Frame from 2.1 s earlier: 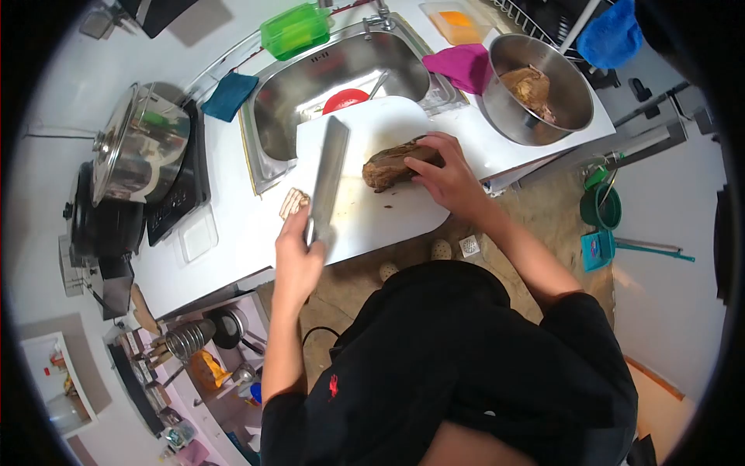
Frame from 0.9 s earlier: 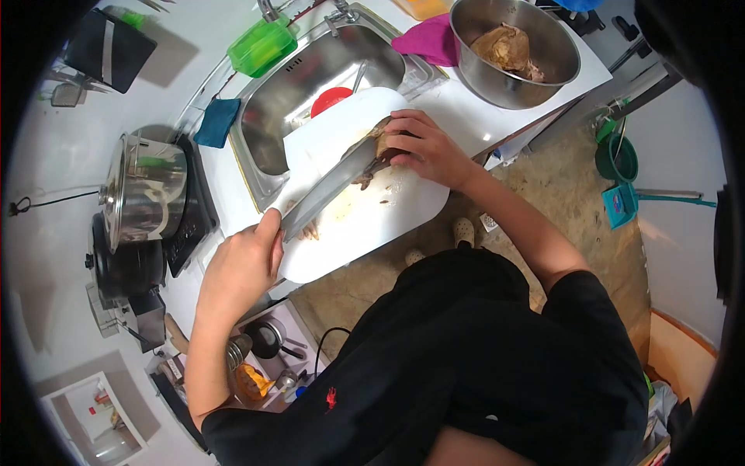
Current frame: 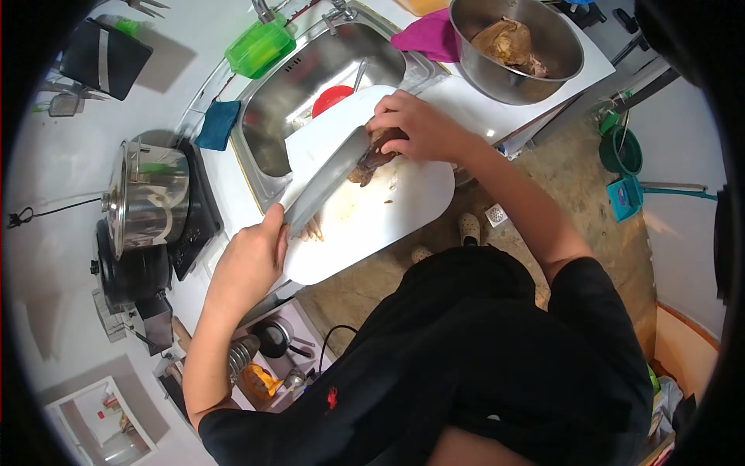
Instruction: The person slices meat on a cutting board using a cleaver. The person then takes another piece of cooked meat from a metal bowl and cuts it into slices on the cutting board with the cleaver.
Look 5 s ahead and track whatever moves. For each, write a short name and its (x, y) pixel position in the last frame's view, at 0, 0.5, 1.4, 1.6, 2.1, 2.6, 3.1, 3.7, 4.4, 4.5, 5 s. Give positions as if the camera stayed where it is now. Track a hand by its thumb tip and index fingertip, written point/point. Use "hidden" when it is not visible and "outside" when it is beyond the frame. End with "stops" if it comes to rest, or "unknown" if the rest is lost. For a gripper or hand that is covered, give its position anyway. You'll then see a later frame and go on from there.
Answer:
steel cleaver: (327, 181) (326, 176) (324, 187) (327, 179) (322, 195) (300, 221) (329, 211) (325, 178) (332, 180) (332, 175) (319, 140)
left hand: (286, 232)/(276, 223) (288, 221)/(280, 207) (301, 235)/(293, 218) (309, 226)/(301, 212) (312, 236)/(312, 225) (300, 259)/(304, 253) (336, 243)/(340, 237) (343, 210)/(347, 214) (339, 216)/(342, 203) (339, 211)/(344, 201) (329, 173)/(333, 171)
right hand: (388, 150)/(374, 131) (386, 148)/(367, 133) (381, 140)/(361, 126) (379, 137)/(359, 125) (371, 128)/(369, 119) (364, 187)/(357, 181) (364, 160)/(350, 162) (356, 140)/(349, 135) (356, 135)/(353, 132) stops

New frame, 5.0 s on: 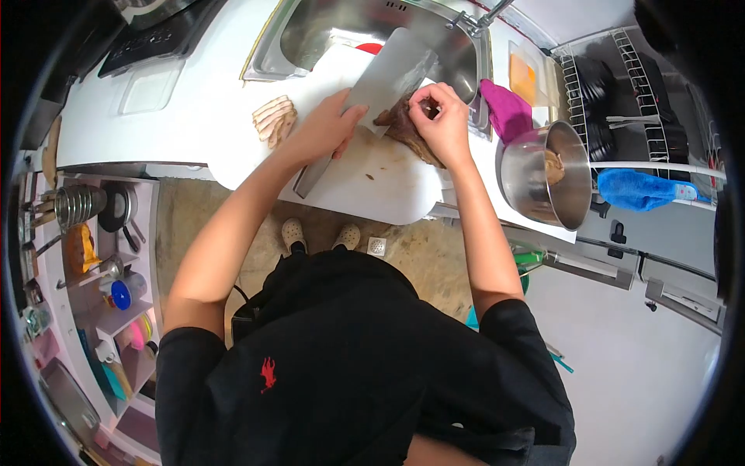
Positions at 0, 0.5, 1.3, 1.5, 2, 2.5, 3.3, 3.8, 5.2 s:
steel cleaver: (389, 79) (375, 103) (370, 114) (384, 89) (379, 102) (396, 81) (394, 103) (384, 125) (412, 114)
left hand: (366, 109)/(361, 110) (348, 137)/(339, 126) (343, 147)/(336, 138) (365, 124)/(360, 126) (364, 129)/(363, 133) (379, 105)/(377, 113) (377, 133)/(377, 137) (364, 163)/(367, 162) (387, 142)/(379, 146)
right hand: (414, 106)/(417, 103) (416, 106)/(420, 104) (415, 105)/(420, 104) (415, 104)/(420, 103) (417, 104)/(424, 105) (433, 103)/(439, 104) (437, 119)/(440, 121) (440, 119)/(441, 122) (441, 127)/(442, 131)

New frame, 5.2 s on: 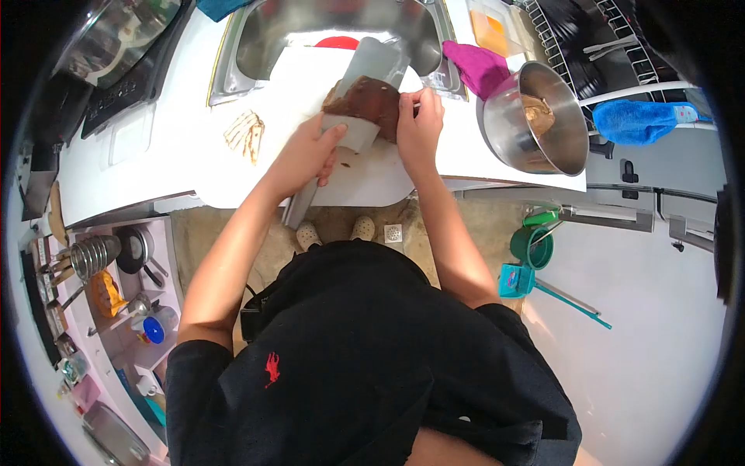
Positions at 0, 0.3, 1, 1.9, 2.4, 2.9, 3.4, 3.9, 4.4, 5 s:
steel cleaver: (364, 93) (350, 113) (352, 101) (364, 115) (244, 121) (339, 85) (322, 77) (347, 90) (358, 73) (374, 59)
browned chunk of cooked pork: (378, 112) (368, 119) (364, 113) (351, 112) (340, 112) (398, 67) (395, 77) (396, 81) (404, 81) (405, 83)
flat slab of pork skin and fat: hidden hidden hidden hidden (375, 132) (367, 109) (358, 85) (348, 63) (354, 57) (355, 58)
left hand: (345, 127)/(341, 133) (331, 141)/(331, 146) (343, 129)/(340, 136) (331, 179)/(320, 171) (244, 189)/(238, 185) (326, 162)/(315, 143) (315, 145)/(304, 129) (326, 159)/(317, 142) (336, 132)/(325, 120) (348, 117)/(342, 102)
right hand: (404, 98)/(406, 102) (400, 101)/(404, 107) (394, 101)/(400, 109) (352, 100)/(332, 86) (332, 123)/(334, 94) (378, 78)/(429, 33) (371, 89)/(400, 53) (374, 78)/(405, 57) (382, 77)/(413, 63) (383, 79)/(413, 62)

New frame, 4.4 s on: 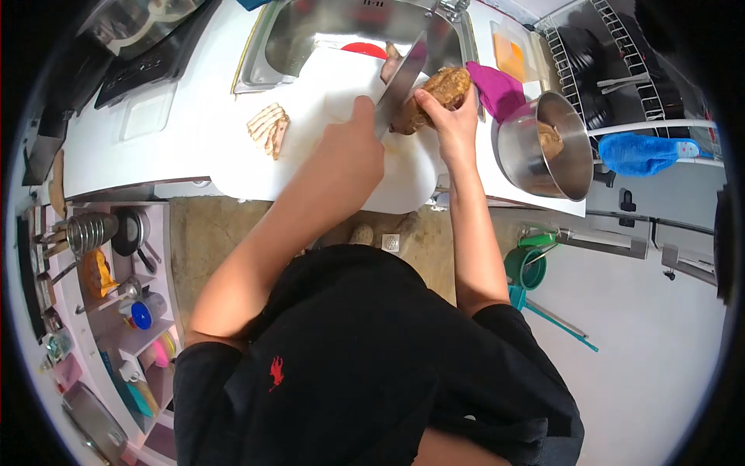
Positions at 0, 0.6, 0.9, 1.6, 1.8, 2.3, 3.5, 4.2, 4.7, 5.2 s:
steel cleaver: (400, 84) (413, 73) (407, 83) (407, 90) (403, 103) (410, 85) (400, 102) (386, 127) (397, 106) (389, 96)
browned chunk of cooked pork: (434, 97) (434, 99) (435, 100) (435, 103) (439, 105) (436, 106) (436, 113) (436, 114) (432, 120) (417, 150)
flat slab of pork skin and fat: (392, 68) (392, 68) (389, 75) (387, 81) (393, 81) (386, 83) (371, 96) stops
left hand: (372, 136)/(362, 124) (382, 124)/(377, 108) (377, 138)/(370, 123) (375, 149)/(370, 135) (362, 171)/(360, 155) (376, 147)/(374, 130) (372, 162)/(365, 148) (355, 190)/(354, 176) (374, 157)/(369, 140) (368, 124)/(362, 115)
right hand: (416, 90)/(443, 81) (415, 93)/(443, 80) (417, 94)/(447, 82) (417, 96)/(449, 86) (420, 102)/(448, 90) (416, 103)/(449, 91) (417, 110)/(451, 97) (418, 111)/(451, 99) (409, 117)/(445, 105) (405, 153)/(434, 128)

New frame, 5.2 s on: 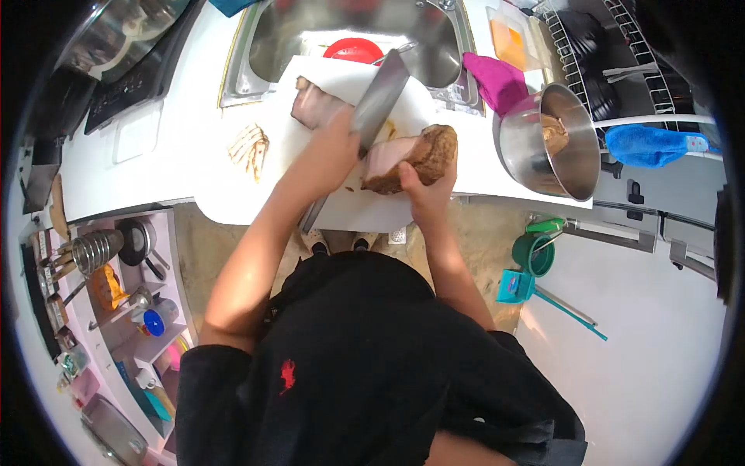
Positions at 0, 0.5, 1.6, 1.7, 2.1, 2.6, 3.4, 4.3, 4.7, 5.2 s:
steel cleaver: (377, 100) (255, 104) (338, 130) (344, 131) (309, 142) (302, 151) (315, 138) (296, 168) (322, 181) (326, 183)
browned chunk of cooked pork: (410, 160) (399, 143) (406, 152) (406, 152) (402, 135) (374, 156) (373, 141) (358, 139) stops
left hand: (356, 133)/(350, 123) (240, 165)/(239, 147) (298, 196)/(301, 170) (302, 195)/(303, 176) (285, 198)/(274, 185) (279, 212)/(271, 194) (292, 200)/(285, 176) (274, 227)/(276, 199) (299, 268)/(291, 222) (304, 274)/(295, 228)
right hand: (397, 164)/(427, 132) (429, 125)/(433, 102) (603, 173)/(624, 170) (558, 157)/(590, 146) (381, 158)/(402, 113) (396, 165)/(389, 133) (393, 168)/(398, 154) (337, 147)/(341, 134) stops

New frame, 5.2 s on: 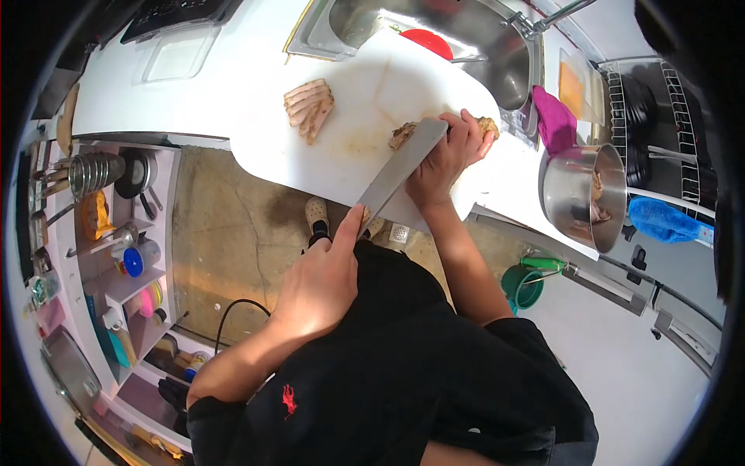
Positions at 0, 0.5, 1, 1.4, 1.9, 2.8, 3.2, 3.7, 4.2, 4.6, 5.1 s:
steel cleaver: (400, 168) (418, 140) (401, 158) (423, 125) (430, 114) (397, 151) (426, 106) (413, 115) (410, 117) (385, 157) (403, 160)
left hand: (348, 256)/(354, 204) (362, 224)/(366, 178) (343, 239)/(350, 193) (367, 202)/(371, 163) (373, 182)/(381, 153) (348, 217)/(352, 189) (380, 167)/(387, 144) (368, 177)/(374, 161) (370, 176)/(372, 164) (359, 203)/(361, 172) (356, 231)/(366, 189)

